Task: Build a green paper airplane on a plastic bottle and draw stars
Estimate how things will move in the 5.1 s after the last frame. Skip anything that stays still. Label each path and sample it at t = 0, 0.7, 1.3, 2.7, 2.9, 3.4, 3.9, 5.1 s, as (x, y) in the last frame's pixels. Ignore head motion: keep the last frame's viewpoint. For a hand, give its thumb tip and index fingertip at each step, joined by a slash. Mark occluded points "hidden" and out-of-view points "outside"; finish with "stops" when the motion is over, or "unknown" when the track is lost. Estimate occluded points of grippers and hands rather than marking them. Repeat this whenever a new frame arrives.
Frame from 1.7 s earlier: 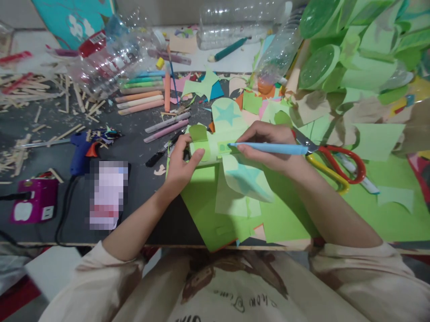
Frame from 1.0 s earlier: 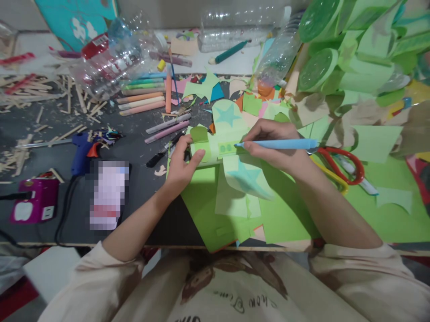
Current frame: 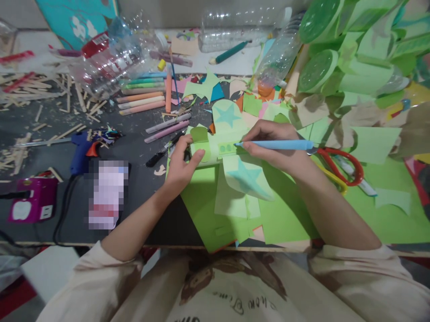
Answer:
light blue marker: (274, 145) (275, 146) (277, 145) (262, 156) (262, 152) (270, 150) (275, 147) (269, 150)
left hand: (203, 151)/(200, 139) (202, 152)/(200, 141) (203, 152)/(200, 140) (214, 162)/(192, 130) stops
right hand: (241, 148)/(250, 150) (238, 149)/(249, 152) (237, 149)/(251, 154) (233, 153)/(241, 160) (233, 150)/(238, 157) (235, 149)/(246, 154) stops

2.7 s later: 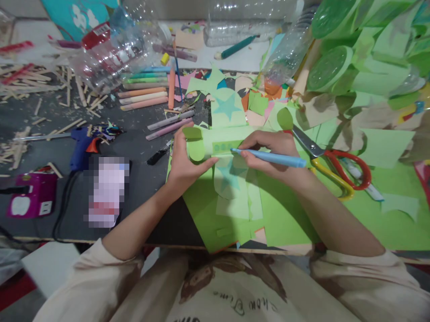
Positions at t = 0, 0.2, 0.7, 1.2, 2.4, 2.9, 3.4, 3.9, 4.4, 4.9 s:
light blue marker: (269, 157) (268, 154) (278, 152) (283, 149) (276, 152) (278, 150) (280, 150) (287, 143) (283, 146) (275, 151)
right hand: (238, 154)/(246, 161) (238, 150)/(243, 157) (240, 149)/(251, 155) (243, 149)/(253, 155) (241, 150)/(252, 158) (243, 149)/(253, 157) (243, 148)/(253, 156) (251, 141)/(259, 150) (244, 147)/(252, 146) (239, 147)/(245, 152)

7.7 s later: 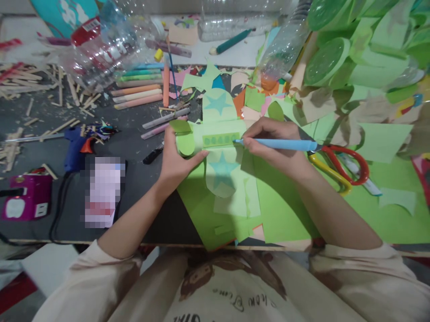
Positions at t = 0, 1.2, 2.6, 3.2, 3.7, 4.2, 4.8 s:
light blue marker: (275, 144) (273, 145) (279, 139) (280, 142) (304, 131) (335, 106) (261, 139)
green paper airplane on a plastic bottle: (225, 135) (225, 135) (226, 136) (226, 135) (227, 136) (239, 140) (250, 141)
left hand: (207, 154)/(187, 124) (208, 155)/(187, 123) (208, 158)/(187, 123) (207, 155)/(186, 122) (207, 155)/(186, 122) (198, 151)/(201, 126) (214, 159)/(210, 137)
right hand: (237, 143)/(249, 150) (237, 143)/(246, 149) (242, 136)/(250, 145) (240, 139)/(251, 146) (295, 121)/(250, 127) (290, 94)/(280, 104) (223, 147)/(225, 150)

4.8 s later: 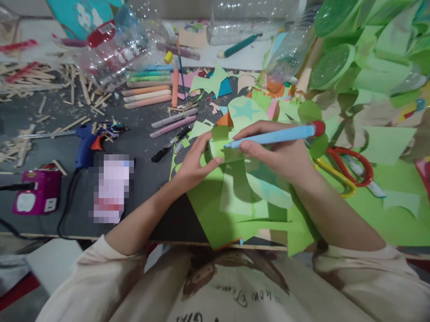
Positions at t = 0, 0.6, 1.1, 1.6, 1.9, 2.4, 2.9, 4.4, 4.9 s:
light blue marker: (271, 138) (253, 140) (251, 142) (252, 141) (257, 138) (263, 135) (267, 134) (254, 147) (261, 140)
right hand: (233, 145)/(235, 148) (225, 145)/(226, 146) (224, 147)/(225, 149) (226, 146)/(227, 148) (231, 143)/(231, 146) (236, 139)/(236, 146) (238, 137)/(241, 143) (226, 153)/(232, 161) (230, 142)/(229, 146)

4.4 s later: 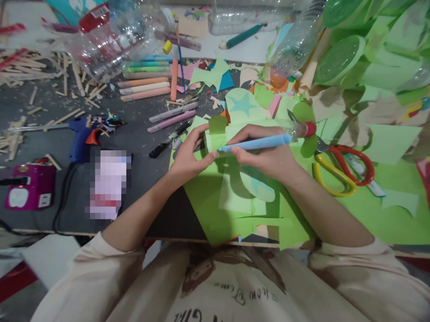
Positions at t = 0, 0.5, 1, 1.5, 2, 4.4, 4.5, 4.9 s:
light blue marker: (255, 144) (263, 136) (256, 137) (256, 139) (257, 141) (269, 133) (265, 133) (251, 141)
right hand: (227, 150)/(232, 158) (231, 138)/(230, 142) (226, 138)/(225, 139) (225, 140)/(226, 144) (227, 144)/(228, 149) (234, 135)/(239, 145) (232, 134)/(234, 141) (225, 144)/(222, 146)

